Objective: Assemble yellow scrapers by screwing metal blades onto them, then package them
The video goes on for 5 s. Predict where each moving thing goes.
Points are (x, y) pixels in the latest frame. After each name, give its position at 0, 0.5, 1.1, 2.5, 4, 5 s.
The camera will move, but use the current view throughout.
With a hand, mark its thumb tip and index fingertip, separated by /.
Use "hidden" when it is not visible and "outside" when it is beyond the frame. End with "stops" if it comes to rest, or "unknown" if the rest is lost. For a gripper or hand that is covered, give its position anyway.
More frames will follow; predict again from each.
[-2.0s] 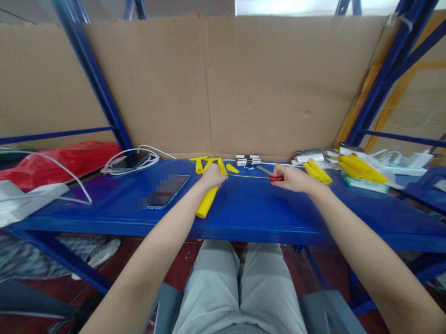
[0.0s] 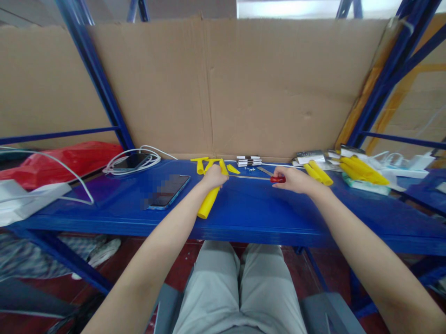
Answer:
left hand: (227, 179)/(224, 180) (226, 179)/(225, 180) (227, 179)/(225, 180) (225, 179)/(224, 180) (225, 179)/(225, 180) (229, 180)/(229, 166)

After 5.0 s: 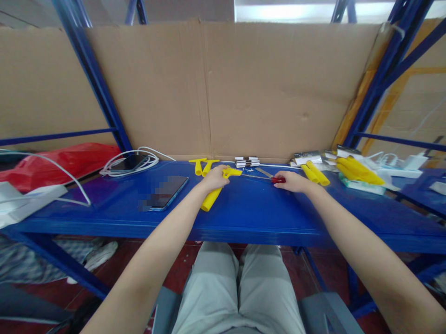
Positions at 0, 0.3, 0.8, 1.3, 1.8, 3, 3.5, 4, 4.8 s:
yellow plastic scraper: (217, 188) (219, 189) (222, 190) (222, 191) (221, 191) (225, 192) stops
left hand: (227, 181)/(227, 167) (231, 183)/(234, 169) (230, 184)/(235, 174) (230, 184)/(236, 177) (231, 185)/(237, 178) (235, 187)/(242, 183) (235, 188)/(242, 185) (235, 186)/(244, 183) (238, 188)/(249, 180)
right hand: (275, 183)/(273, 181) (274, 182)/(271, 179) (259, 169)/(251, 169) (251, 170)/(246, 170) (253, 170)/(247, 171) (250, 178)/(250, 180) (248, 181)/(248, 179) (248, 182)/(248, 181) (248, 180)/(245, 173)

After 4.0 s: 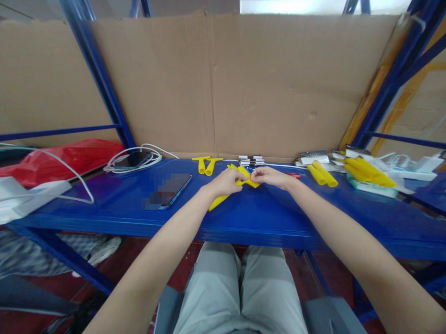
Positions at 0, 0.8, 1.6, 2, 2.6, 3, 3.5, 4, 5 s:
yellow plastic scraper: (229, 192) (230, 193) (232, 187) (230, 183) (229, 181) (230, 182) (229, 182) (230, 182) (233, 187)
left hand: (239, 186)/(248, 183) (242, 187)/(254, 179) (247, 176)/(244, 162) (243, 170)/(240, 160) (241, 169)/(237, 158) (241, 169)/(238, 158) (242, 169)/(238, 158) (243, 170)/(239, 158) (248, 177)/(245, 167)
right hand: (252, 182)/(252, 180) (253, 179)/(249, 172) (265, 168)/(259, 167) (263, 168)/(256, 166) (258, 168)/(256, 169) (260, 169)/(256, 169) (261, 170)/(257, 170) (260, 170)/(258, 171) (264, 163)/(261, 162)

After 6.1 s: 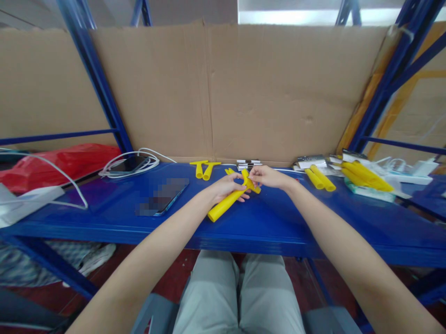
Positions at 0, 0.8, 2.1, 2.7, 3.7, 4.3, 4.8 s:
yellow plastic scraper: (233, 198) (233, 198) (232, 196) (233, 195) (231, 196) (225, 194) (220, 191)
red-handled screwdriver: (283, 181) (283, 181) (283, 181) (283, 181) (283, 181) (274, 180) (276, 181)
left hand: (246, 188)/(247, 178) (249, 188)/(247, 179) (249, 185)/(247, 177) (248, 186)/(248, 175) (247, 185)/(248, 177) (240, 181)/(240, 173) (233, 178)/(232, 169)
right hand: (252, 180)/(251, 179) (247, 178)/(251, 176) (247, 179)/(249, 176) (246, 177)/(248, 175) (245, 177)/(245, 173) (273, 183)/(273, 183) (275, 183)/(277, 185)

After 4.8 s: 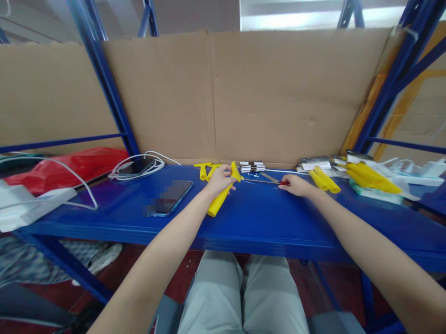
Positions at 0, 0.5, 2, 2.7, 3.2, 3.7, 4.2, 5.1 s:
right hand: (279, 185)/(281, 186) (285, 181)/(289, 181) (282, 184)/(286, 184) (282, 185)/(286, 186) (280, 185)/(288, 190) (278, 189)/(286, 184) stops

